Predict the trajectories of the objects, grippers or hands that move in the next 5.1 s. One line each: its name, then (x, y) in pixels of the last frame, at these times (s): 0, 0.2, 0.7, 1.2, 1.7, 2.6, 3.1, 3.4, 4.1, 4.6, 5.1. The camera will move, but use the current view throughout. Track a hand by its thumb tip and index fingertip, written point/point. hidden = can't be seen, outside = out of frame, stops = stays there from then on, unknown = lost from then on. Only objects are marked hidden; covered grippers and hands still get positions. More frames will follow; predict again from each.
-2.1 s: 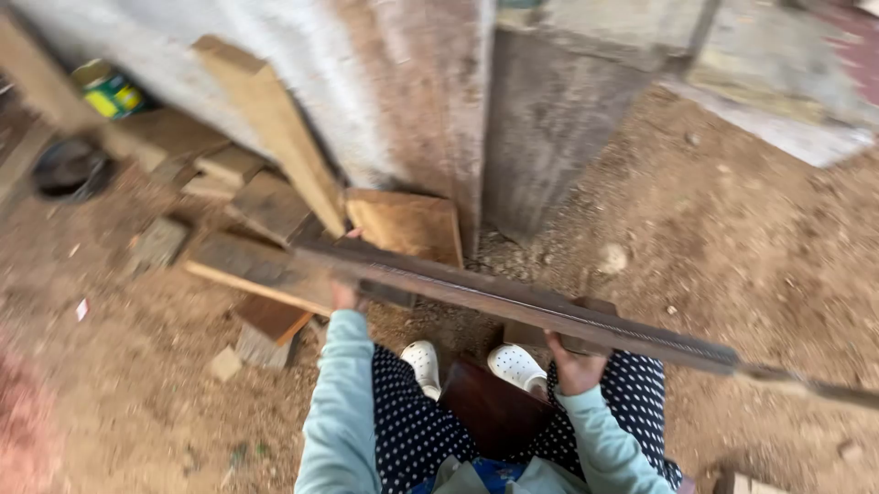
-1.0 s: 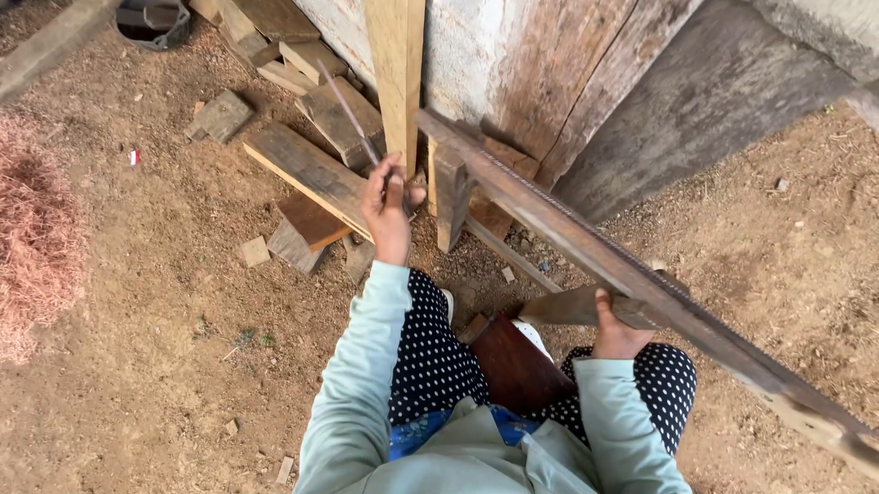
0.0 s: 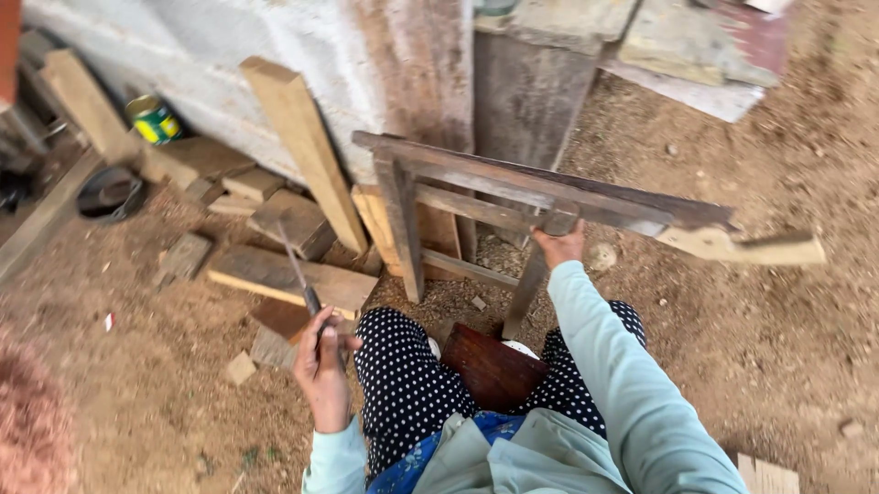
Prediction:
wooden saw vise with clamped handsaw: (529, 192) (531, 186) (535, 177) (528, 260) (498, 337) (506, 279) (526, 259) (517, 250) (514, 253) (506, 265) (512, 272)
metal file with dark handle: (305, 285) (328, 292) (387, 315) (369, 313) hidden hidden hidden hidden (397, 234) (386, 234) hidden
left hand: (329, 329)/(330, 308) (351, 338)/(352, 317) (399, 353)/(401, 334) (382, 346)/(383, 331) (382, 335)/(388, 329) (367, 259)/(367, 247) (380, 244)/(388, 229) (407, 237)/(411, 221) (406, 249)/(407, 230) (399, 253)/(395, 231) (395, 260)/(390, 233)
right hand: (532, 223)/(560, 208) (532, 219)/(559, 201) (540, 210)/(564, 195) (530, 293)/(558, 288) (521, 332)/(552, 303) (525, 311)/(555, 273) (550, 304)/(576, 276) (558, 306)/(576, 278) (551, 315)/(562, 299) (543, 319)/(556, 301) (536, 315)/(544, 309)

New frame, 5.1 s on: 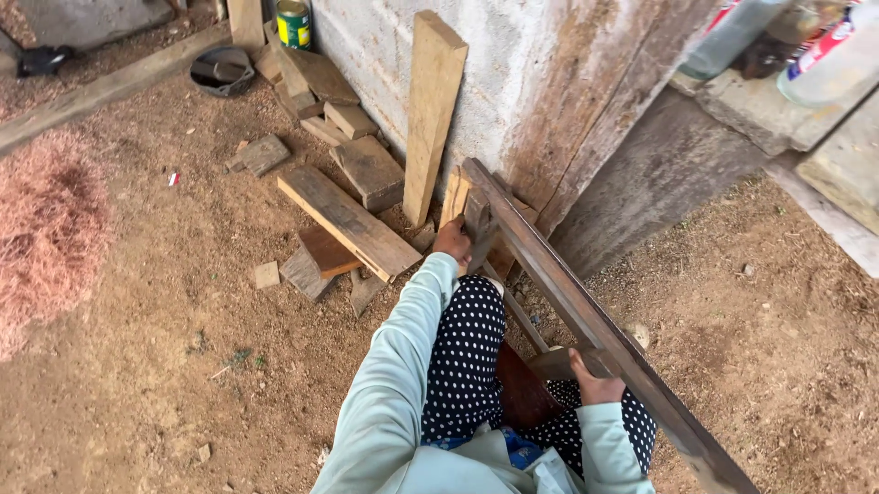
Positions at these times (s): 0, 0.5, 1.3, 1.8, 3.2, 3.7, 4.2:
wooden saw vise with clamped handsaw: (570, 302) (583, 305) (585, 300) (586, 299) (623, 277) (623, 277) (605, 280)
metal file with dark handle: hidden hidden (478, 226) (482, 232) (526, 279) (597, 324) (514, 277)
left hand: (460, 242)/(464, 215) (462, 230)/(465, 203) (472, 265)/(458, 229) (473, 282)/(466, 249) (506, 353)/(517, 283) (547, 399)/(561, 310) (499, 322)/(498, 281)
right hand: (572, 351)/(582, 349) (600, 348)/(599, 335) (578, 351)/(606, 334) (574, 343)/(601, 336) (588, 357)/(596, 326) (578, 381)/(593, 355) (619, 294)/(640, 283)

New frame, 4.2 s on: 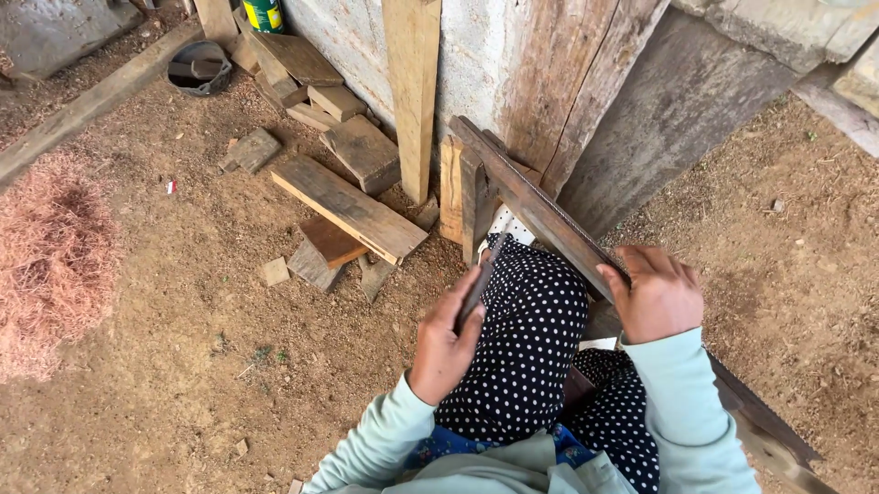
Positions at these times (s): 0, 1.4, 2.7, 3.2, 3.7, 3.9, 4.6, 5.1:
wooden saw vise with clamped handsaw: (584, 257) (577, 241) (688, 296) (663, 284) (626, 265) (625, 259) (625, 250) (629, 258)
metal file with dark handle: (490, 261) (495, 231) (481, 231) (483, 236) (511, 270) (590, 302) (590, 310) (548, 274)
left hand: (478, 310)/(473, 267) (486, 283)/(479, 245) (471, 280)/(469, 246) (476, 280)/(470, 244) (499, 306)/(498, 268) (552, 351)/(565, 308) (553, 361)/(566, 318) (526, 322)/(530, 283)
right hand: (604, 268)/(626, 253) (602, 253)/(609, 253) (794, 435)/(809, 424) (750, 400)/(770, 381) (713, 360)/(737, 353) (664, 316)/(688, 300) (671, 284)/(679, 282) (649, 308)/(678, 284)

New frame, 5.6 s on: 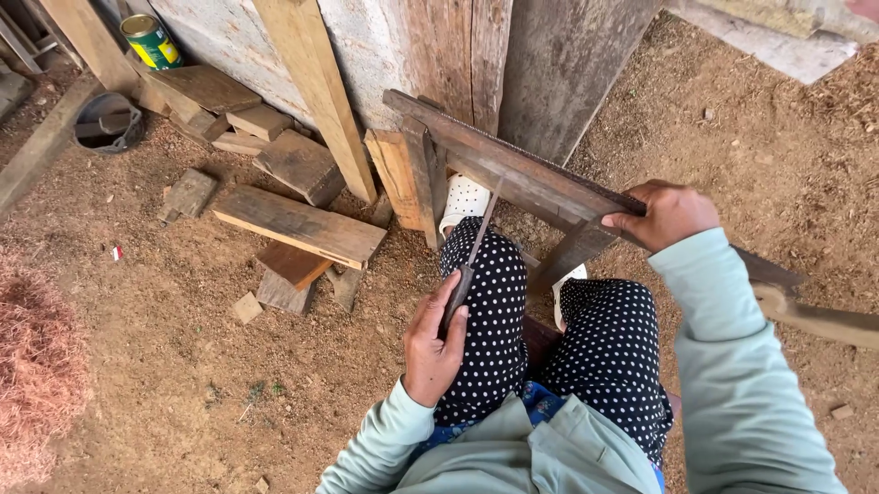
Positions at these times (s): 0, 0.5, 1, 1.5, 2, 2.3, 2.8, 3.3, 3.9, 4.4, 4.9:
wooden saw vise with clamped handsaw: (563, 192) (581, 172) (569, 175) (550, 200) (542, 202) (542, 207) (545, 209) (537, 222) (544, 211) stops
metal file with dark handle: (472, 257) (458, 256) (523, 239) (530, 244) (528, 256) (530, 258) (533, 255) (546, 205) (526, 259) stops
left hand: (464, 310)/(455, 271) (448, 306)/(438, 270) (506, 293)/(504, 251) (512, 306)/(509, 261) (518, 314)/(513, 270) (520, 320)/(516, 276) (520, 314)/(521, 271) (531, 249)/(532, 212) (513, 317)/(515, 276) stops
right hand: (601, 226)/(627, 200) (624, 202)/(649, 185) (619, 190)/(634, 184) (603, 214)/(625, 220) (590, 216)/(609, 217) (589, 219)/(609, 224) (589, 217)/(612, 225) (576, 230)/(598, 230) (582, 221)/(603, 225) (586, 218)/(609, 224) (590, 222)/(598, 203)

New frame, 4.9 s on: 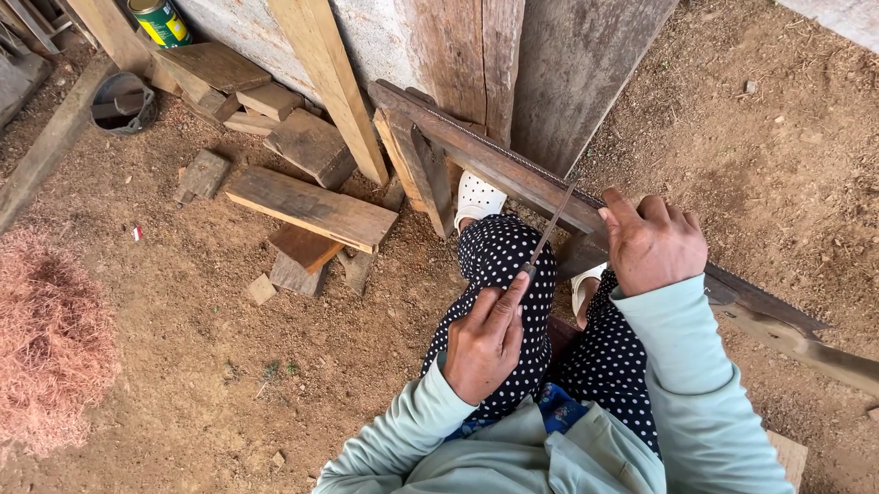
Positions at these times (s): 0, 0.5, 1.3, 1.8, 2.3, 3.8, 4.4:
metal file with dark handle: (536, 255) (546, 227) (539, 257) (541, 252) (534, 259) (546, 228) (535, 242)
left hand: (518, 314)/(524, 272) (525, 283)/(531, 244) (521, 313)/(527, 275) (524, 313)/(530, 272) (517, 313)/(513, 269) (532, 275)/(534, 236) (519, 298)/(523, 260)
right hand: (602, 214)/(612, 193) (604, 214)/(624, 215) (602, 213)/(621, 208) (601, 212)/(622, 216) stops

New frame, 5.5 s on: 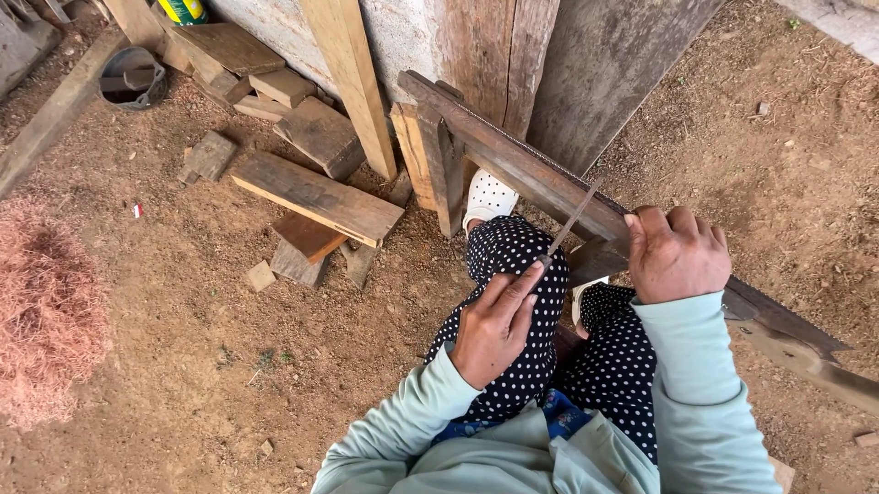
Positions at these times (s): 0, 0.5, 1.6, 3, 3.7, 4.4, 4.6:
wooden saw vise with clamped handsaw: (584, 206) (584, 204) (595, 190) (575, 195) (572, 193) (598, 164) (591, 165)
metal file with dark handle: (554, 247) (565, 229) (494, 247) (430, 229) (454, 239) (453, 246) (453, 248)
left hand: (533, 299)/(540, 263) (544, 279)/(551, 242) (478, 299)/(476, 263) (427, 289)/(415, 251) (439, 293)/(435, 258) (438, 296)/(434, 263) (438, 301)/(434, 268)
right hand: (627, 218)/(645, 222) (625, 217)/(645, 226) (620, 191)/(672, 212) (622, 215)/(649, 210) (615, 203)/(621, 198) (777, 242)/(783, 238) (795, 255)/(801, 243)

